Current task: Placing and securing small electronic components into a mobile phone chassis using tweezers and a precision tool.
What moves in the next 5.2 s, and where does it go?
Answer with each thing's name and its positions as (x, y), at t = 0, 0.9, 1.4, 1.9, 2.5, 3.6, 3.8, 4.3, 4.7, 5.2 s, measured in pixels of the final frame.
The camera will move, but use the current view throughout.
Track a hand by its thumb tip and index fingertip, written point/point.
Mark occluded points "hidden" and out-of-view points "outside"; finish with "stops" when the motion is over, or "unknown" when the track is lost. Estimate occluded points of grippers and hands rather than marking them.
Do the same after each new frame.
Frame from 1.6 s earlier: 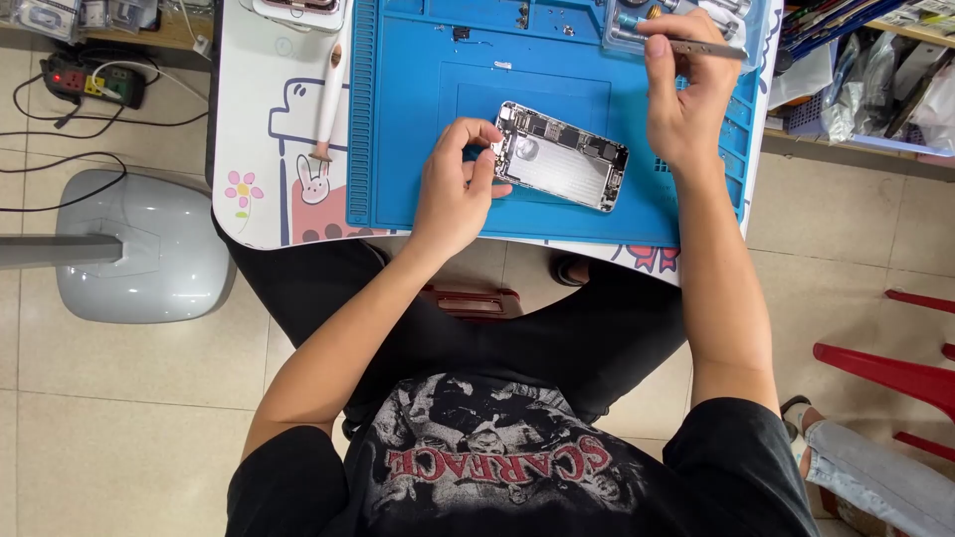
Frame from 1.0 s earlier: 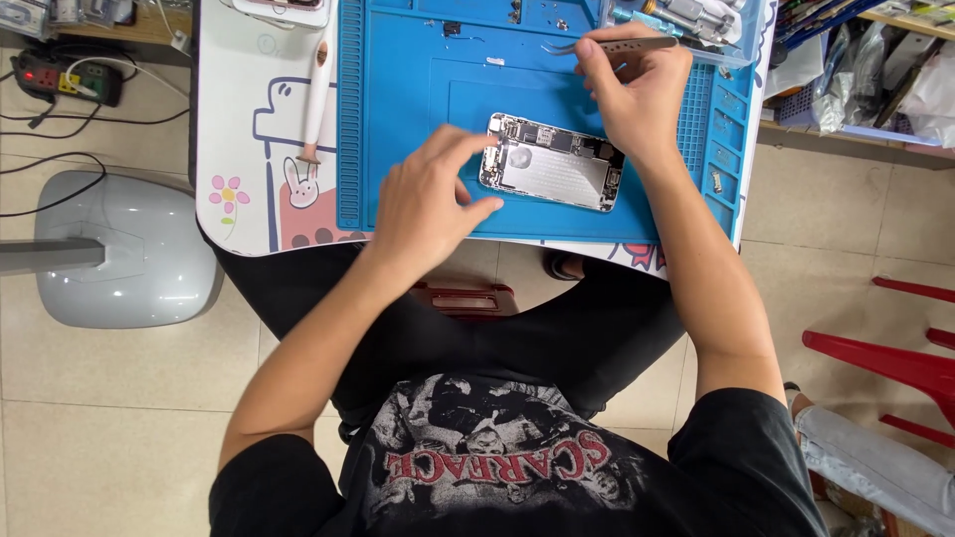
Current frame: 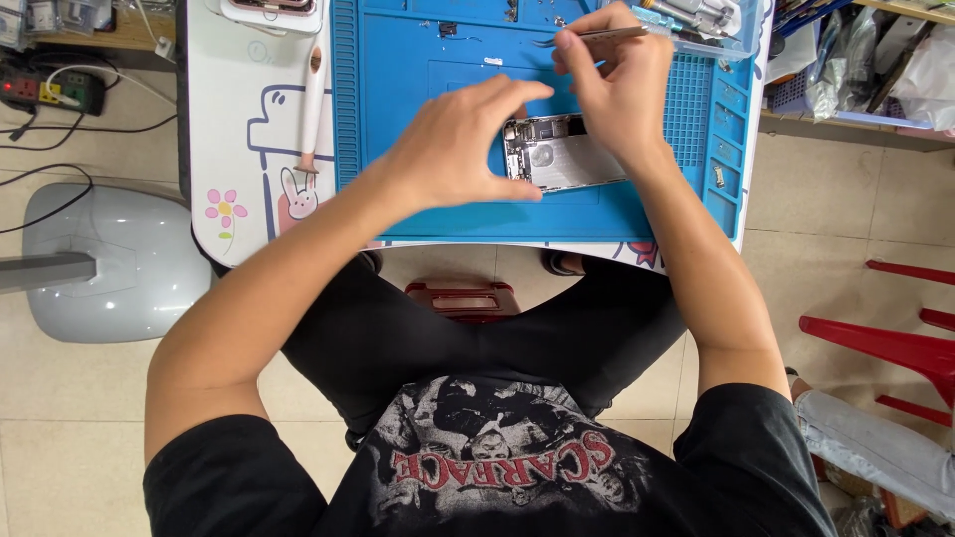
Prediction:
curved metal tweezers: (594, 36) (575, 43) (576, 42) (574, 41) (575, 41) (587, 56) (594, 57) (590, 97) stops
left hand: (540, 200)/(549, 96) (512, 123)/(510, 123) (512, 121)/(511, 124) (512, 123)/(510, 122) (512, 122)/(510, 124) (518, 70)/(515, 77) (523, 65)/(515, 72) (526, 66)/(521, 63) (529, 68)/(522, 67) (529, 73)/(522, 71)
right hand: (564, 30)/(564, 42) (553, 37)/(552, 43) (552, 35)/(553, 42) (553, 34)/(554, 41) (553, 35)/(553, 40) (559, 54)/(554, 75) (570, 51)/(569, 68) (551, 86)/(560, 88) (547, 90)/(557, 90) (549, 94)/(559, 93)

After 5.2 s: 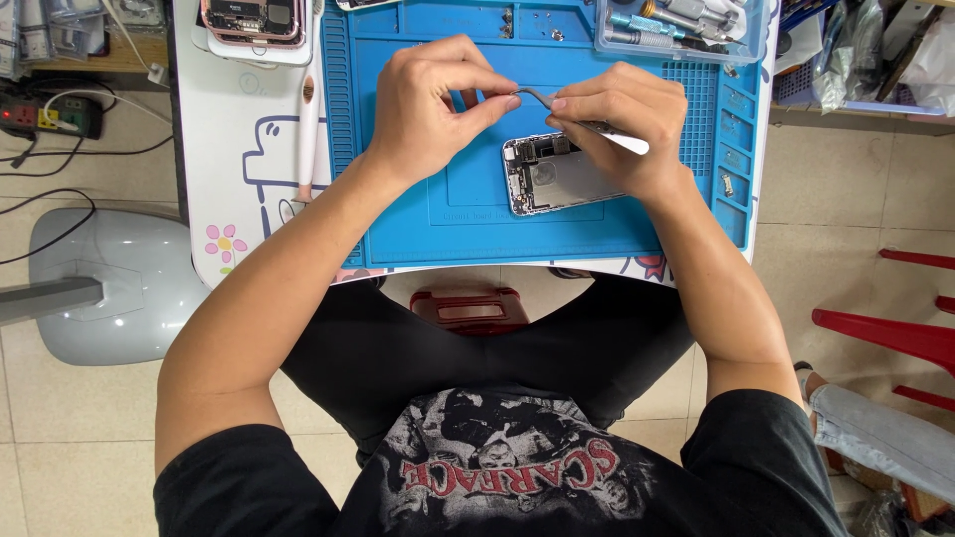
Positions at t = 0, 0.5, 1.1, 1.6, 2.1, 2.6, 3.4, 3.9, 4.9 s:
curved metal tweezers: (586, 122) (611, 120) (572, 152) (568, 153) (568, 152) (565, 154) (610, 130) (565, 150) (564, 151)
left hand: (523, 93)/(516, 92) (518, 134)/(515, 135) stops
right hand: (545, 115)/(555, 115) (586, 114)/(587, 117) (545, 151)/(548, 155) (542, 151)/(543, 155) (542, 151)/(545, 154) (542, 150)/(543, 157) (581, 124)/(587, 131) (540, 149)/(545, 152) (539, 148)/(542, 153)

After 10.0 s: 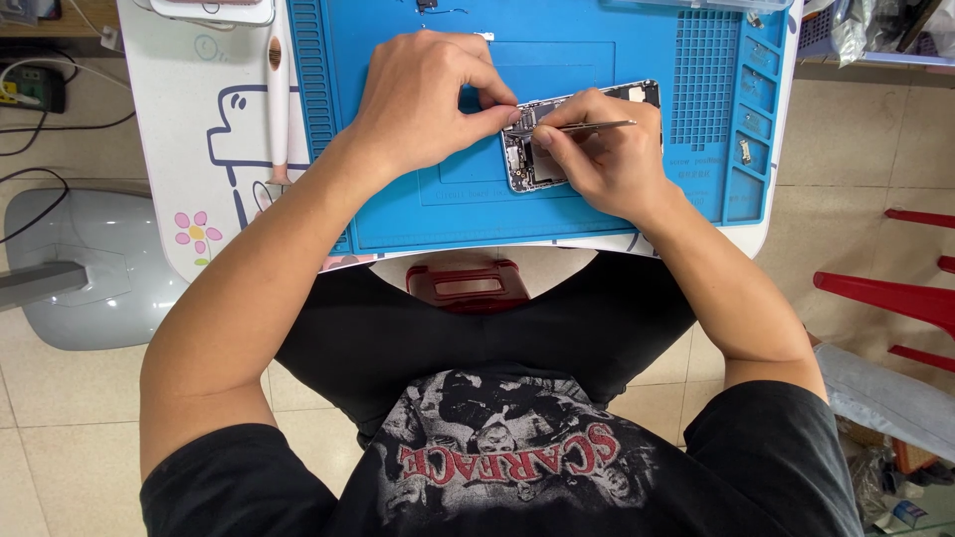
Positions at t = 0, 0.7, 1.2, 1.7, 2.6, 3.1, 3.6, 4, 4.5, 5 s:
curved metal tweezers: (570, 128) (567, 140) (580, 127) (580, 123) (569, 154) (559, 171) (557, 173) (562, 169) stops
right hand: (542, 125)/(548, 130) (541, 133)/(548, 141) (556, 120)/(561, 129) (556, 116)/(561, 124) (539, 146)/(550, 145) (528, 156)/(543, 153) (527, 158)/(543, 155) (531, 154)/(543, 153) stops

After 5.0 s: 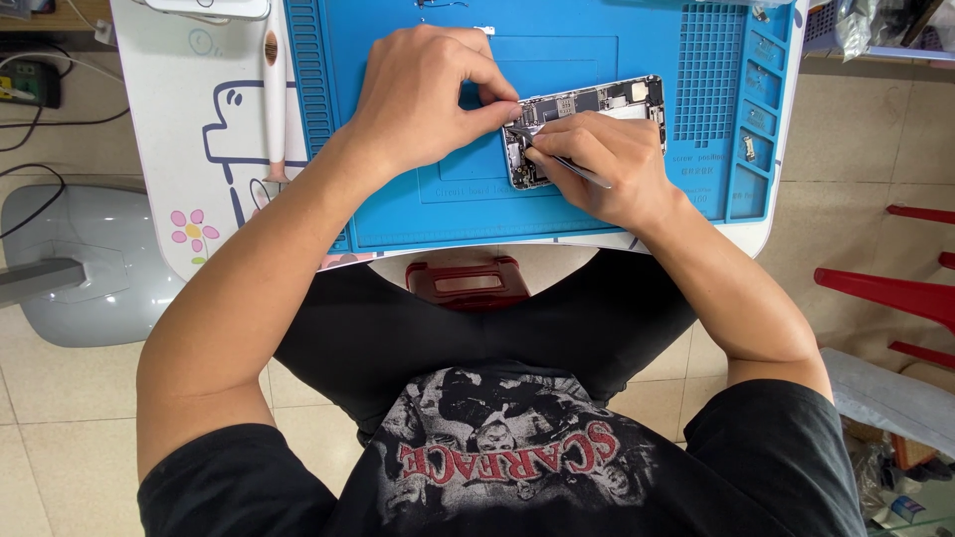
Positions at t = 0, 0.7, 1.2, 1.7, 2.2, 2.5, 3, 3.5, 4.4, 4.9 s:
curved metal tweezers: (563, 160) (568, 136) (569, 139) (562, 167) (557, 179) (555, 178) (559, 176) (644, 105) (616, 44) (616, 44)
right hand: (532, 145)/(543, 144) (539, 130)/(547, 135) (539, 131)/(548, 135) (530, 151)/(546, 153) (529, 161)/(542, 157) (529, 163)/(540, 156) (528, 160)/(545, 156) (607, 81)/(611, 86) unknown

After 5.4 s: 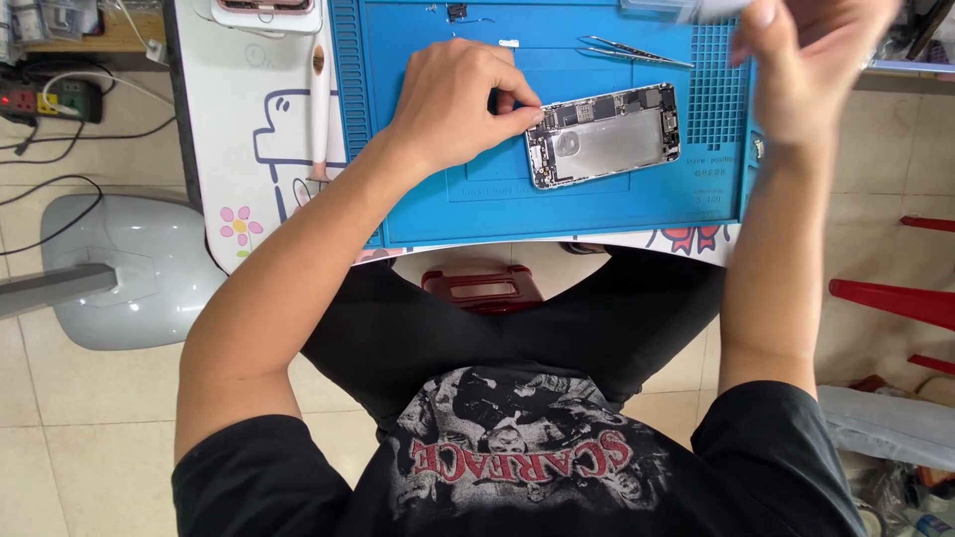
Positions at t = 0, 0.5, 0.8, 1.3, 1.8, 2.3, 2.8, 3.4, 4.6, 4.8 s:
gray precision screwdriver: (719, 7) (585, 100) (574, 109) (572, 109) (568, 117) (567, 107) (553, 109) stops
right hand: (761, 13)/(717, 9) (571, 109)/(573, 93) (555, 119)/(564, 100) (554, 119)/(563, 99) (549, 126)/(557, 109) (529, 120)/(563, 77) (556, 106)/(543, 85) (544, 115)/(553, 91) (547, 117)/(551, 101) (527, 125)/(545, 78)

